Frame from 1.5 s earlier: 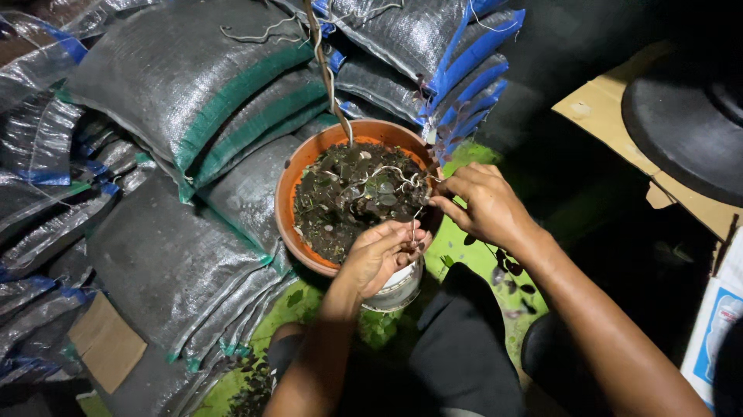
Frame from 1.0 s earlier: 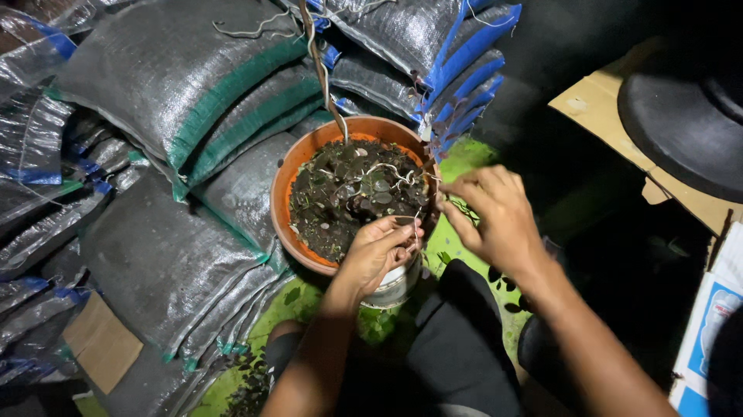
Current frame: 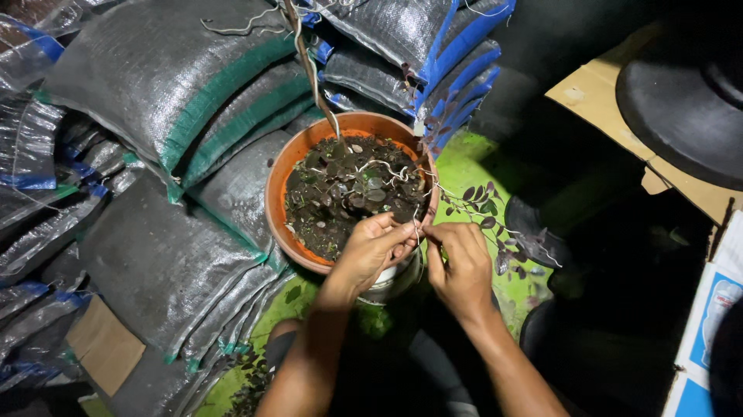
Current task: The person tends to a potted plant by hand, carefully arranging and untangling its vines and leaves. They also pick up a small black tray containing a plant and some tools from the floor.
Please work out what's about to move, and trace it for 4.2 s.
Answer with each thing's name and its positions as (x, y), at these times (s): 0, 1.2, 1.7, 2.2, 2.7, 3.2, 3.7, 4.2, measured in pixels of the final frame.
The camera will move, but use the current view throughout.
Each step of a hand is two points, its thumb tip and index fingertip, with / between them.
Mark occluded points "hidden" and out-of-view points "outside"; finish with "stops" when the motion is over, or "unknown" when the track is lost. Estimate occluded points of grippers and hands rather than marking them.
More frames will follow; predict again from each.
left hand: (414, 226)/(413, 226) (418, 228)/(423, 223) (419, 227)/(424, 233) (415, 212)/(406, 202) (412, 218)/(417, 209) (412, 219)/(413, 208) (421, 230)/(421, 223) (424, 227)/(420, 222)

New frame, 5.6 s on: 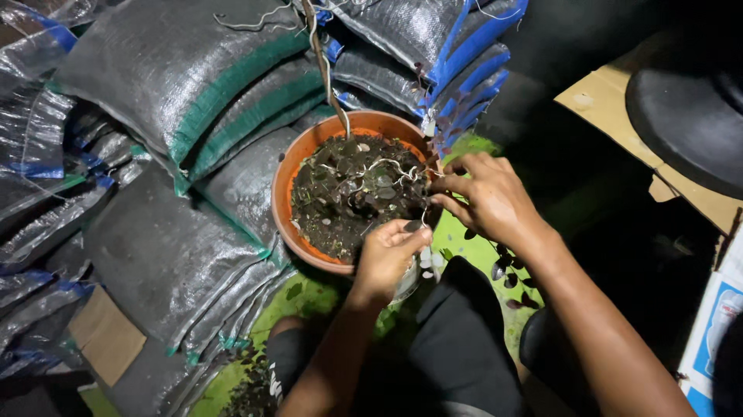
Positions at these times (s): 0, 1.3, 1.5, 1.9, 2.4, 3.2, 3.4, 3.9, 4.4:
potted plant with purple-leaved vines: (376, 188) (389, 183) stops
left hand: (432, 233)/(424, 230) (447, 187)/(438, 191) (448, 183)/(442, 185) (446, 185)/(441, 184) (444, 183)/(440, 182) (444, 188)/(438, 184) (451, 191)/(442, 186) (455, 192)/(448, 185) (450, 195)/(444, 188)
right hand: (433, 199)/(436, 190) (474, 204)/(469, 191) (468, 196)/(462, 192) (464, 196)/(467, 203) (488, 193)/(477, 190) (486, 212)/(472, 198) (479, 213)/(468, 203) (502, 204)/(497, 190) (498, 205)/(486, 197)

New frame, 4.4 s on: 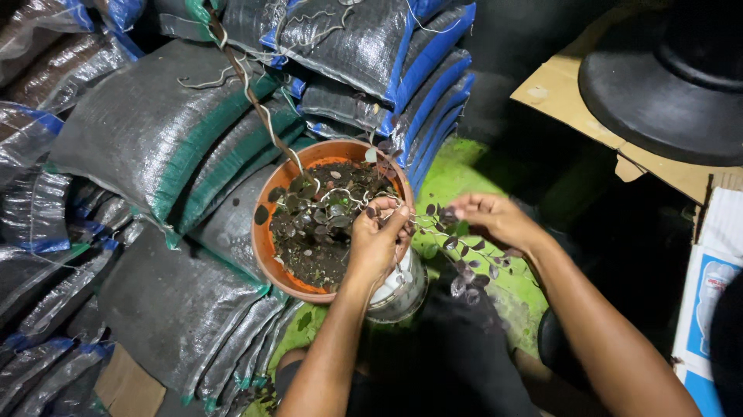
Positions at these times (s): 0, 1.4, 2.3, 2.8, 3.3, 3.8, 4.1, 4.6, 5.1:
potted plant with purple-leaved vines: (351, 208) (354, 207) (353, 208) (350, 209) (347, 209) (338, 212) stops
left hand: (406, 213)/(400, 207) (405, 212)/(400, 207) (409, 215)/(405, 209) (408, 214)/(402, 207) (406, 212)/(400, 205) (404, 216)/(399, 208) (408, 217)/(403, 206) (411, 221)/(405, 208) (418, 226)/(406, 208)
right hand: (462, 213)/(451, 206) (437, 256)/(426, 254) (440, 248)/(444, 251) (440, 246)/(442, 249) (468, 233)/(462, 218) (441, 236)/(439, 218) (451, 226)/(450, 212) (459, 208)/(454, 184) (455, 183)/(448, 163)

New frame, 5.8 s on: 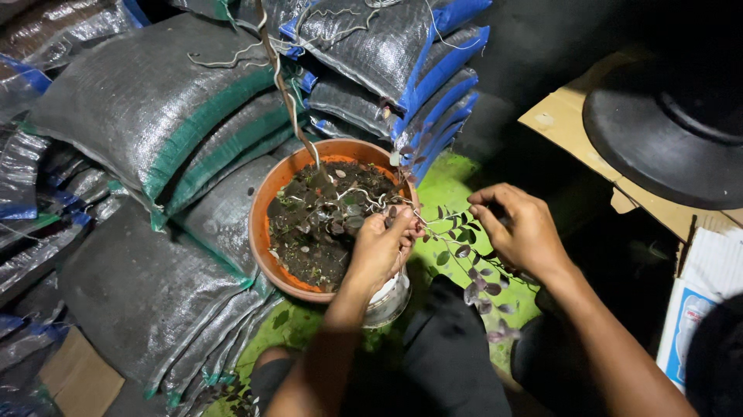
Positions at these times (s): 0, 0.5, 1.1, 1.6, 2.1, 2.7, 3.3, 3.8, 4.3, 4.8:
left hand: (409, 213)/(413, 211) (410, 216)/(412, 212) (414, 219)/(419, 217) (412, 216)/(416, 214) (414, 213)/(419, 220) (413, 216)/(412, 215) (413, 215)/(414, 213) (421, 220)/(416, 214) (417, 223)/(413, 217) (427, 228)/(412, 216)
right hand: (475, 209)/(471, 202) (459, 221)/(450, 215) (438, 242)/(429, 241) (439, 237)/(430, 233) (435, 289)/(428, 293) (421, 273)/(420, 252) (460, 220)/(454, 213) (458, 215)/(460, 211) (436, 208)/(432, 204) (443, 205)/(433, 210)

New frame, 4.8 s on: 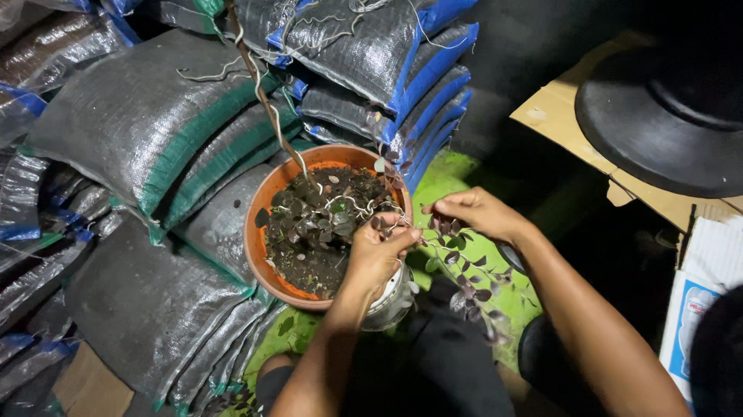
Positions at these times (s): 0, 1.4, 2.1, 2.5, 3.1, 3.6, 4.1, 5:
left hand: (418, 231)/(404, 219) (421, 224)/(416, 222) (417, 224)/(414, 224) (417, 225)/(417, 225) (415, 228)/(414, 227) (417, 223)/(415, 218) (419, 226)/(418, 226) (416, 226)/(417, 226)
right hand: (433, 207)/(424, 212) (428, 216)/(417, 196) (442, 221)/(435, 179) (456, 216)/(451, 205) (442, 208)/(437, 189) (438, 206)/(432, 198) (433, 209)/(428, 198) (455, 217)/(452, 212)

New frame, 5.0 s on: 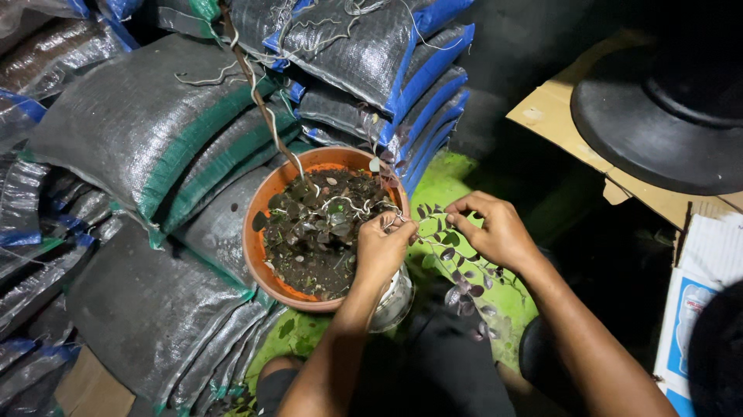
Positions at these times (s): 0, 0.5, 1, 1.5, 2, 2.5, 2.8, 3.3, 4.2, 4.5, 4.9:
left hand: (412, 227)/(413, 228) (417, 226)/(418, 224) (421, 226)/(420, 220) (423, 223)/(421, 221) (421, 222)/(418, 222) (421, 222)/(419, 220) (425, 216)/(420, 221) (425, 218)/(421, 221) (431, 223)/(424, 220) (428, 223)/(423, 215) (434, 219)/(428, 215)
right hand: (451, 218)/(447, 213) (453, 229)/(457, 229) (446, 209)/(451, 209) (446, 210)/(450, 211) (436, 193)/(429, 199) (448, 220)/(446, 219) (449, 222)/(446, 220) (452, 222)/(454, 224) (445, 206)/(446, 213) stops

